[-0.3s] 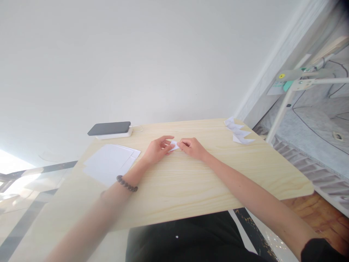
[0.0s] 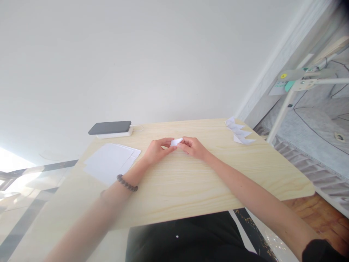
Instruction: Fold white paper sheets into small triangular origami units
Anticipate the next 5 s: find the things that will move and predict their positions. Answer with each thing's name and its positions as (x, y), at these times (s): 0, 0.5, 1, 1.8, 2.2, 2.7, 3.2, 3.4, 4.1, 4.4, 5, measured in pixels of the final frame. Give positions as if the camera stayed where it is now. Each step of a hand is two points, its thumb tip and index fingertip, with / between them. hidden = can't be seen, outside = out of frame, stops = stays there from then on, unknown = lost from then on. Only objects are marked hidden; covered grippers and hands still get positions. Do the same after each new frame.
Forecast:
left hand: (176, 148)/(176, 141) (176, 147)/(175, 139) (174, 141)/(179, 148) (173, 141)/(176, 140) (173, 142)/(176, 140) (173, 142)/(175, 143) (173, 143)/(174, 141) (173, 146)/(173, 140) (174, 151)/(175, 146) (174, 151)/(173, 144) (173, 150)/(172, 149)
right hand: (179, 145)/(184, 149) (181, 145)/(180, 148) (180, 146)/(181, 148) (180, 144)/(179, 145) (179, 144)/(179, 145) (178, 144)/(178, 149) (179, 145)/(183, 151) (179, 144)/(184, 151) (176, 151)/(180, 147) stops

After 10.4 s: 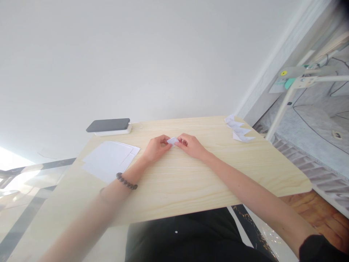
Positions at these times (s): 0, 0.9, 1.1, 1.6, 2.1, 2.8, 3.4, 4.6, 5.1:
left hand: (172, 145)/(173, 143) (172, 140)/(173, 139) (173, 142)/(175, 142) (172, 137)/(173, 138) (165, 133)/(165, 133) (173, 143)/(170, 143) (171, 144)/(173, 143) (172, 141)/(172, 135) (170, 141)/(173, 138)
right hand: (177, 143)/(179, 145) (176, 142)/(176, 145) (178, 142)/(176, 142) (179, 138)/(178, 140) (185, 132)/(183, 134) (182, 139)/(179, 129) (178, 146)/(175, 142) (179, 138)/(179, 136) (180, 140)/(176, 137)

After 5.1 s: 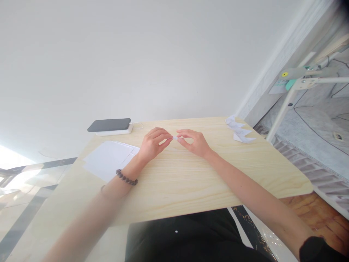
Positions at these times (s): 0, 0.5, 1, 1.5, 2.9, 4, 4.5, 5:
right hand: (180, 140)/(177, 137) (180, 141)/(175, 141) (178, 143)/(174, 143) (182, 140)/(177, 140) (181, 141)/(177, 142) (179, 142)/(176, 142) (182, 142)/(180, 144) (179, 144)/(178, 146)

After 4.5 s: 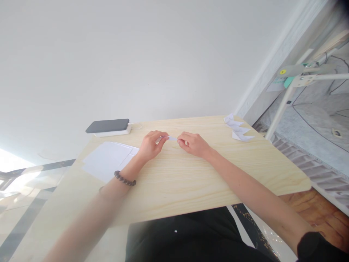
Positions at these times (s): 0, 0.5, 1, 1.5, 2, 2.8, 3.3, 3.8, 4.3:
left hand: (168, 139)/(170, 139) (171, 143)/(173, 142) (171, 140)/(172, 141) (171, 143)/(172, 143) (171, 143)/(173, 142) (170, 143)/(173, 142) (172, 145)/(174, 139) (171, 146)/(173, 144) (171, 142)/(173, 143)

